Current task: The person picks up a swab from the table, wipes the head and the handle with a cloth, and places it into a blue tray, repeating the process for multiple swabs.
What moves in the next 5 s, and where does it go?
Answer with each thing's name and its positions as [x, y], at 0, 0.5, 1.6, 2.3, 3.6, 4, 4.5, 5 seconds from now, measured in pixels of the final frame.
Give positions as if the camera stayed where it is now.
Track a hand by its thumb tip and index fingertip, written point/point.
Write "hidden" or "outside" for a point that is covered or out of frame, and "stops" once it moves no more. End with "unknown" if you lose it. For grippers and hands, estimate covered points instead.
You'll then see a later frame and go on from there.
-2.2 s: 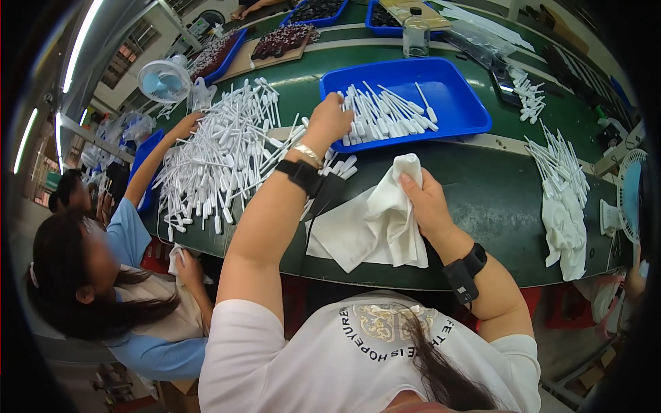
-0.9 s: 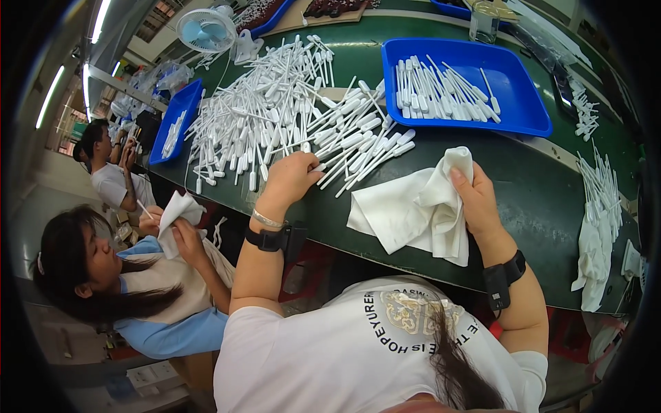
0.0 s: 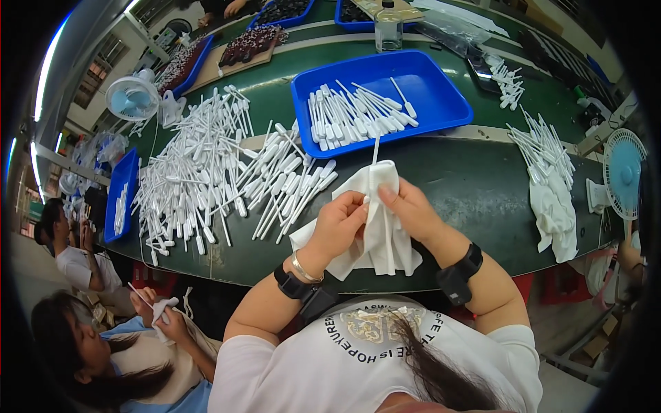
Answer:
white wiping cloth: [374, 222] [376, 211] [380, 212] [357, 238] [370, 239] [357, 244] stops
white plastic swab: [372, 176] [377, 201] [374, 177] [326, 194] [355, 189] [325, 121] hidden hidden
left hand: [366, 207]/[370, 205] [373, 222]/[373, 218] [361, 201]/[364, 199] [313, 183]/[320, 184] [346, 208]/[356, 206] [323, 121]/[327, 116] [238, 194]/[236, 193] [240, 204]/[230, 209]
right hand: [387, 183]/[374, 181] [391, 182]/[386, 175] [396, 172]/[380, 175] [366, 221]/[357, 210] [374, 189]/[361, 196] [364, 200]/[356, 201] stops

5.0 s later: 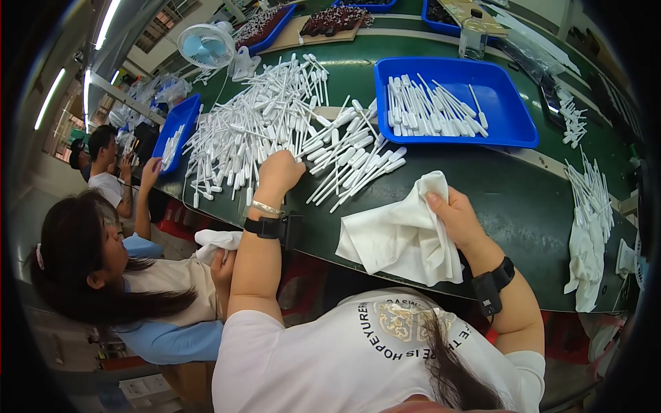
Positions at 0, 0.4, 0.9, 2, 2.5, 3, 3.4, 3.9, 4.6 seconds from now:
white wiping cloth: [407, 232] [408, 232] [429, 229] [446, 214] [446, 218] [420, 226] [419, 230] [412, 232] [418, 239]
white plastic swab: [306, 151] [302, 161] [438, 171] [454, 197] [448, 205] [449, 165] [444, 171] [384, 174] [399, 178]
left hand: [301, 167]/[289, 169] [283, 194]/[283, 197] [430, 206]/[426, 203] [435, 218]/[433, 212] [434, 213]/[435, 227] [426, 189]/[427, 191] [415, 185]/[408, 182] [361, 144]/[369, 158] [385, 157]/[388, 168]
right hand: [429, 195]/[420, 192] [429, 195]/[420, 192] [455, 184]/[435, 184] [484, 168]/[470, 164] [483, 167]/[471, 165] [447, 185]/[431, 182] [435, 202]/[424, 190] [425, 212]/[417, 204] [435, 192]/[422, 199]

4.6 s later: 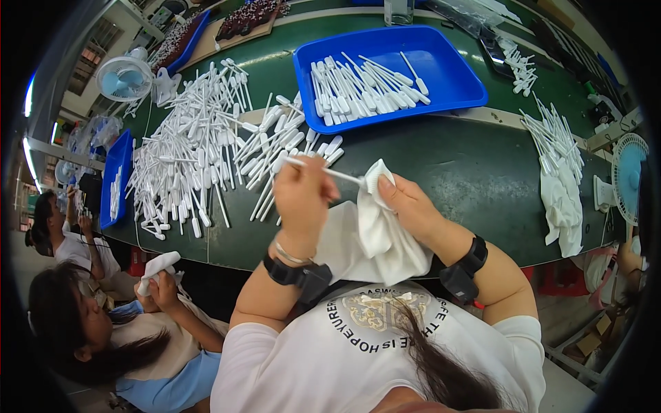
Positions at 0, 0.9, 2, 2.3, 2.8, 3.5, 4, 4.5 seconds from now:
white wiping cloth: [374, 233] [367, 247] [367, 251] [365, 245] [368, 249] [391, 237] [385, 227] [392, 212]
white plastic swab: [337, 174] [328, 89] hidden hidden hidden hidden hidden hidden
white plastic swab: hidden hidden hidden hidden [295, 108] [410, 165] [388, 159] [390, 198]
left hand: [315, 157]/[322, 167] [322, 93]/[328, 83] [232, 155]/[230, 151] [278, 127]/[278, 122] [290, 120]/[289, 115] [391, 193]/[385, 182] [371, 195]/[367, 191] [372, 222]/[375, 215]
right hand: [380, 180]/[368, 189] [374, 191]/[370, 189] [378, 197]/[380, 193] [379, 193]/[380, 188] [382, 191]/[384, 192] [405, 172]/[395, 162] [391, 174]/[383, 168] [420, 140]/[409, 146]

